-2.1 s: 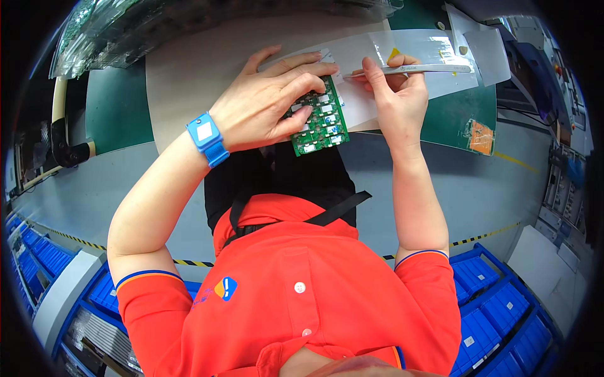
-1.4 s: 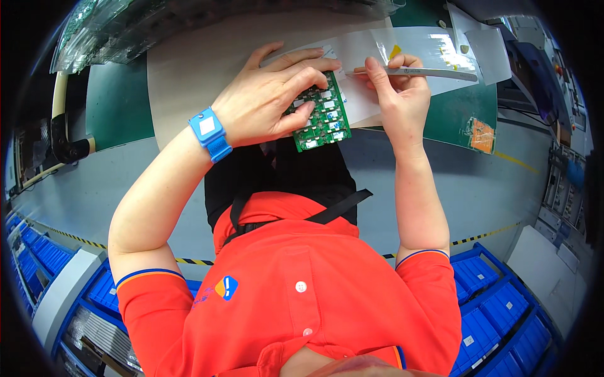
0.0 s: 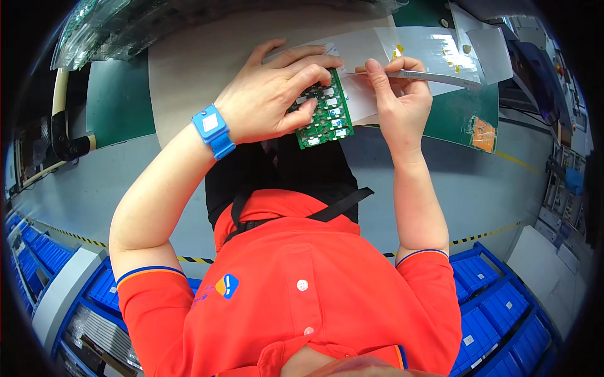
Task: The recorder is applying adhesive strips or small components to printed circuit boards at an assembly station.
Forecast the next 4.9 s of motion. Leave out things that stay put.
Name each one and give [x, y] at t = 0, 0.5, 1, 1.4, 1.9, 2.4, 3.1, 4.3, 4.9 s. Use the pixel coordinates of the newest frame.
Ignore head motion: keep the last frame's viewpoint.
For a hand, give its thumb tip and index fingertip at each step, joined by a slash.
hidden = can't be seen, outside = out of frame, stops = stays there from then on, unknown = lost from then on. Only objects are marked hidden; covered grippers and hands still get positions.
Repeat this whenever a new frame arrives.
metal tweezers: [415, 75] [425, 79] [408, 78] [404, 71] [401, 70] [413, 69] [412, 69] [398, 63] [397, 64]
left hand: [307, 99]/[320, 82] [308, 99]/[326, 74] [306, 105]/[313, 75] [308, 108]/[304, 82] [305, 102]/[320, 73] [302, 101]/[325, 72] [302, 102]/[321, 74] [307, 111]/[308, 78] [308, 111]/[307, 82]
right hand: [368, 63]/[385, 66] [382, 60]/[399, 68] [359, 63]/[378, 68] [350, 59]/[369, 64] [349, 61]/[368, 65] [372, 54]/[384, 61] [365, 55]/[379, 64] [346, 49]/[361, 56] [344, 52]/[359, 59]

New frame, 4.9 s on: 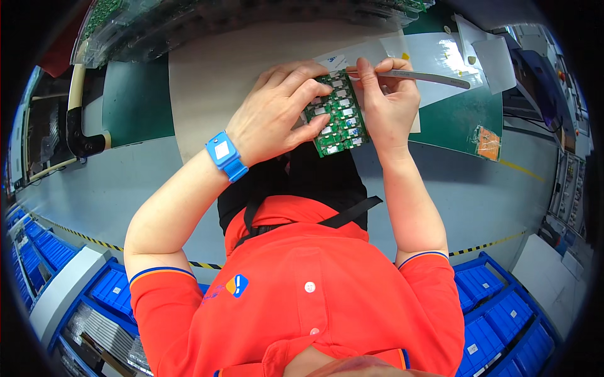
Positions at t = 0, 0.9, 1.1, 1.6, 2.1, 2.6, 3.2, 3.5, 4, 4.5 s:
metal tweezers: [407, 74] [416, 84] [419, 79] [421, 84] [427, 87] [423, 85] [423, 86] [422, 84] stops
green circuit board panel: [335, 113] [330, 112] [330, 114] outside hidden hidden hidden hidden hidden hidden
left hand: [323, 118]/[323, 90] [334, 147]/[345, 91] [322, 159]/[349, 121] unknown
right hand: [357, 62]/[371, 70] [388, 69]/[396, 77] [388, 65]/[393, 73] [387, 68]/[397, 76] [393, 71]/[402, 79] [391, 70]/[400, 79] [390, 71]/[399, 81] [391, 71]/[399, 80] [392, 71]/[399, 79] [390, 68]/[399, 75]

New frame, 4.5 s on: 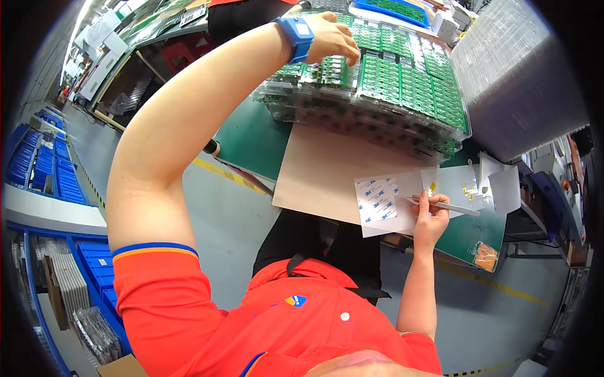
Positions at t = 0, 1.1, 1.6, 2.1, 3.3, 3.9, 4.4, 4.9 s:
metal tweezers: [443, 205] [452, 210] [447, 203] [441, 199] [442, 192] [429, 186] [428, 184] [444, 198]
green circuit board panel: hidden [373, 163] [379, 198] stops
left hand: [321, 54]/[353, 63] [355, 157]/[360, 141] [351, 195]/[359, 170] [371, 211]/[385, 196] [366, 215]/[379, 191] stops
right hand: [424, 193]/[429, 200] [431, 193]/[437, 199] [424, 190]/[431, 196] [415, 188]/[423, 194] [416, 179]/[425, 185] [401, 175]/[410, 180] [399, 174]/[408, 180] [424, 184]/[430, 190]

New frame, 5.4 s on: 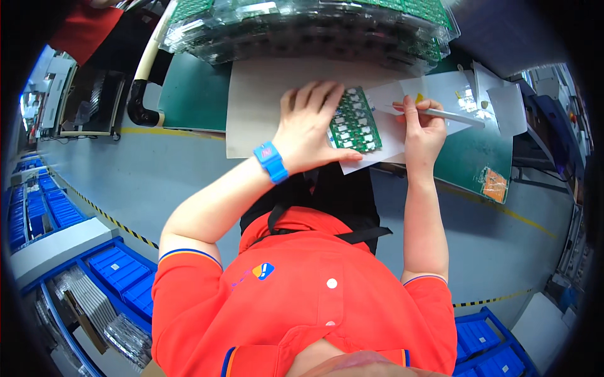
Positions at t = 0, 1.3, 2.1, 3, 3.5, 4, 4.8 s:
metal tweezers: [435, 113] [435, 121] [432, 120] [437, 119] [435, 117] [437, 134] [439, 132]
green circuit board panel: [349, 123] outside outside hidden hidden hidden hidden
green circuit board panel: hidden hidden hidden [198, 58] [335, 128] [344, 138] [347, 139]
3M adhesive pad backing sheet: [379, 125] [379, 125] [379, 125] [379, 125] [379, 125] [375, 138] [382, 136]
left hand: [352, 157]/[342, 87] outside [252, 6]/outside [203, 58]/[178, 30] [346, 167]/[350, 154] [355, 170]/[363, 141] [361, 165]/[371, 136]
right hand: [407, 99]/[415, 104] [409, 106]/[417, 112] [408, 108]/[416, 113] [409, 107]/[418, 113] [407, 103]/[415, 108] [405, 121]/[416, 128] [406, 120]/[418, 126]

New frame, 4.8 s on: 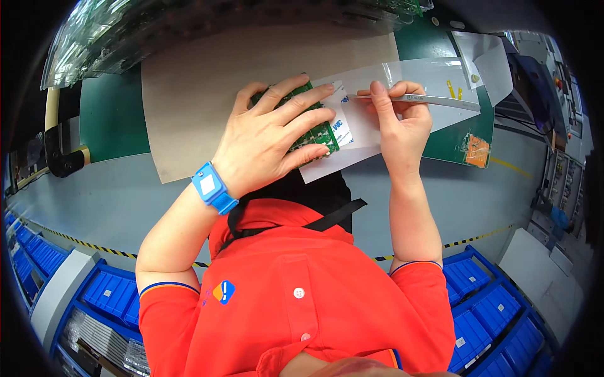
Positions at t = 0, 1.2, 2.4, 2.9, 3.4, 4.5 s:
metal tweezers: [417, 99] [417, 97] [415, 96] [425, 105] [402, 103] [418, 101]
green circuit board panel: [297, 121] [298, 114] [298, 115] [293, 110] [293, 91] [294, 88]
left hand: [320, 150]/[328, 112] [322, 142]/[328, 109] [325, 142]/[326, 107] [302, 153]/[313, 113] [298, 131]/[308, 112] [291, 127]/[317, 120]
right hand: [373, 86]/[388, 91] [375, 82]/[388, 89] [373, 83]/[387, 89] [399, 87]/[409, 96] [362, 95]/[378, 101] [375, 87]/[388, 95]

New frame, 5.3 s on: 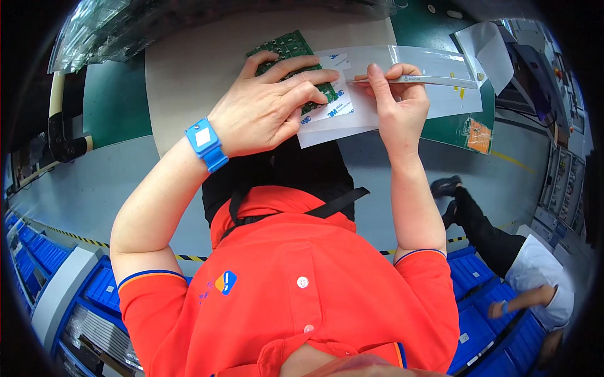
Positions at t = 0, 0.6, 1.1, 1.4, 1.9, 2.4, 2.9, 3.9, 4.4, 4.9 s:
metal tweezers: [415, 80] [421, 91] [418, 86] [418, 92] [418, 89] [418, 90] [428, 88] [401, 81] stops
left hand: [290, 105]/[314, 99] [294, 104]/[318, 98] [291, 106]/[328, 92] [290, 107]/[328, 93] [291, 108]/[325, 93] [291, 110]/[325, 93] [296, 108]/[326, 91] [292, 104]/[306, 86] [291, 103]/[308, 87] [282, 103]/[320, 91]
right hand: [370, 69]/[385, 74] [375, 75]/[391, 82] [370, 72]/[383, 81] [368, 78]/[385, 86] [371, 75]/[385, 82] [366, 77]/[383, 83] [386, 69]/[404, 79] [352, 76]/[369, 81] stops

